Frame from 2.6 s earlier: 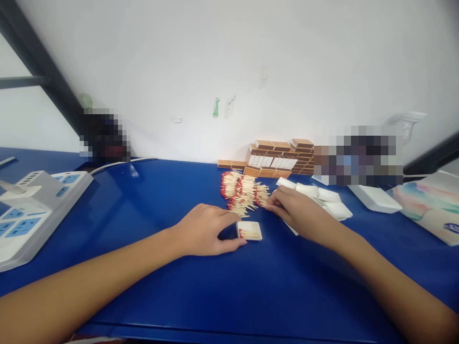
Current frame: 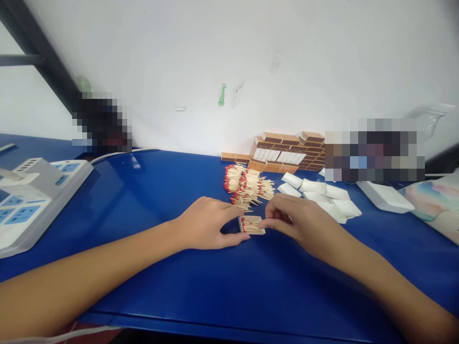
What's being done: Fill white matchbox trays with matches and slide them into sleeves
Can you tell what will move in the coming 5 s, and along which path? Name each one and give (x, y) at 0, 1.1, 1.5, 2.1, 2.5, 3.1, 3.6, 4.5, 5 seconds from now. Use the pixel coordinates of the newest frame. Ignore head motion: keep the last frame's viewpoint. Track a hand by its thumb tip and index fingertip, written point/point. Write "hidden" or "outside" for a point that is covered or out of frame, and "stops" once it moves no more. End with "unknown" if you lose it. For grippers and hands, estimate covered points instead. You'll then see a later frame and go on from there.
right hand: (261, 221)/(270, 224) (271, 197)/(277, 199) (269, 198)/(277, 201) (274, 205)/(282, 208) (279, 203)/(284, 209) (268, 201)/(271, 203) (267, 200)/(268, 200) (272, 200)/(278, 205) (272, 201)/(279, 206)

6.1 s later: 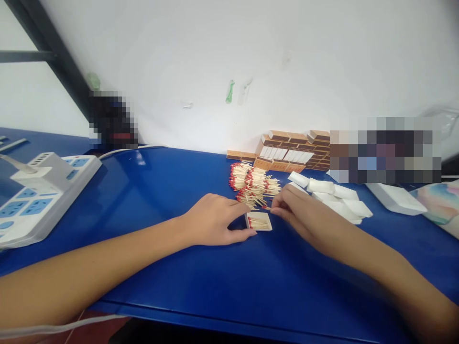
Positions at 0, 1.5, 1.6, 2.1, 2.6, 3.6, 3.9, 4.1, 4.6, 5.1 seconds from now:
red-tipped match: hidden hidden (268, 194) (274, 198) (258, 219) hidden hidden hidden hidden hidden
red-tipped match: hidden hidden hidden hidden hidden hidden (270, 194) (271, 195) (255, 212) (258, 214)
right hand: (274, 206)/(278, 213) (276, 197)/(274, 197) (275, 196)/(274, 197) (282, 200)/(286, 205) (268, 219)/(269, 220) (275, 194)/(278, 195) (274, 194)/(282, 199) (276, 194)/(283, 199) (263, 214)/(266, 218) (270, 211)/(269, 212)

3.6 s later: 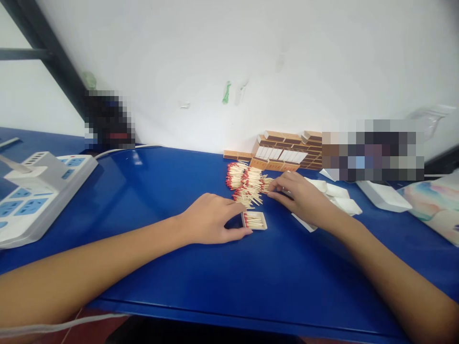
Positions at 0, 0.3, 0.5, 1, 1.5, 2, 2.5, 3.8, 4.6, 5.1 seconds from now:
red-tipped match: hidden (266, 193) (266, 194) (251, 211) (253, 213) hidden hidden hidden hidden hidden
red-tipped match: hidden hidden hidden hidden hidden hidden hidden hidden (265, 195) (251, 214)
left hand: (251, 231)/(242, 216) (251, 230)/(242, 216) (251, 230)/(243, 216) (249, 224)/(247, 208) (249, 225)/(246, 209) (251, 230)/(244, 215) stops
right hand: (270, 193)/(273, 194) (270, 193)/(277, 198) (272, 193)/(278, 198) (258, 213)/(262, 216) (265, 210)/(265, 210) (271, 195)/(274, 198) (271, 198)/(277, 200) (271, 193)/(274, 195) (273, 193)/(277, 198) (257, 214)/(260, 218)

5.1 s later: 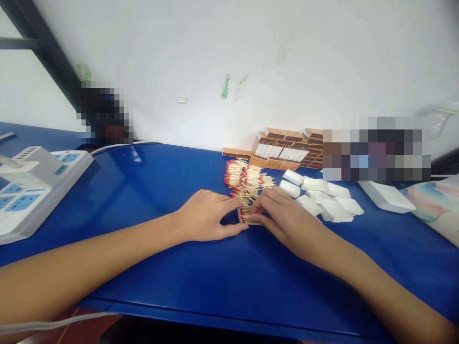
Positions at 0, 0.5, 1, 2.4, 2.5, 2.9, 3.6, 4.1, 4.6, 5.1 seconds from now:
red-tipped match: hidden hidden hidden hidden hidden (264, 188) (250, 214) (251, 213) hidden hidden
right hand: (255, 213)/(258, 218) (262, 213)/(264, 217) (259, 212)/(261, 212) (276, 190)/(274, 190) (273, 192)/(271, 191) (270, 188)/(273, 192) (259, 211)/(262, 217) (260, 214)/(260, 216) (256, 213)/(254, 216) (319, 168)/(322, 170)

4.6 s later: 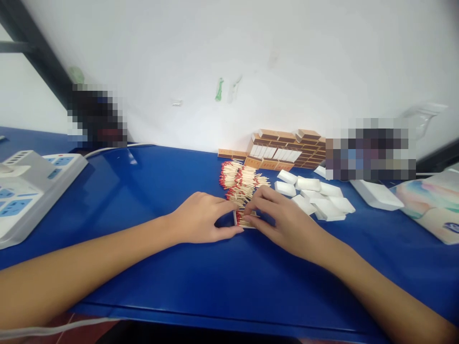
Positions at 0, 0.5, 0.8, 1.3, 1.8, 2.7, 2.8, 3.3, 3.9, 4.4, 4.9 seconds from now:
white matchbox tray: (245, 220) (248, 217) (247, 216) (241, 193) (238, 182) (238, 187) stops
brown matchbox sleeve: (308, 133) (308, 133) (308, 133) (321, 126) (265, 180) (257, 215) (256, 216) (256, 215) (267, 193) (264, 183) (261, 183)
left hand: (242, 229)/(238, 213) (241, 228)/(236, 214) (242, 226)/(237, 211) (238, 205)/(232, 188) (237, 197)/(229, 181) (237, 199)/(229, 189) (237, 200)/(231, 188) (238, 199)/(230, 187) (237, 200)/(230, 186) (241, 205)/(233, 186) (242, 203)/(234, 184)
right hand: (251, 214)/(249, 217) (312, 168)/(314, 171) (328, 136)/(333, 143) (306, 131)/(324, 137) (270, 175)/(269, 183) (259, 199)/(243, 181) (258, 201)/(243, 181) (258, 199)/(244, 180) (273, 179)/(260, 173) (272, 174)/(263, 170) (266, 177)/(257, 173)

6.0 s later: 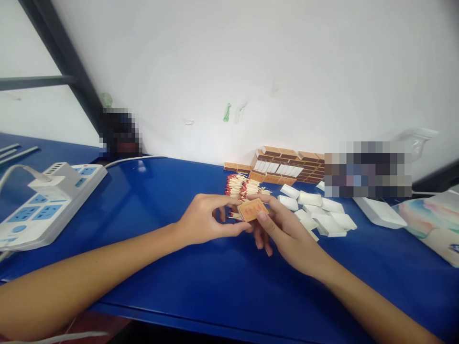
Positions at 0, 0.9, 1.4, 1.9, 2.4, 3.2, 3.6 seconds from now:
brown matchbox sleeve: (252, 210) (251, 203) (248, 205) (259, 201) (259, 202) (246, 201) (241, 161)
left hand: (249, 228)/(246, 208) (245, 218)/(242, 200) (244, 219)/(244, 201) (248, 224)/(246, 198) (245, 217)/(245, 198) (243, 213)/(241, 194) (238, 166)/(237, 158)
right hand: (257, 213)/(246, 198) (258, 206)/(260, 197) (256, 209)/(256, 205) (262, 201)/(259, 209) (264, 199)/(261, 207) (262, 202)/(250, 193) (270, 192)/(265, 192)

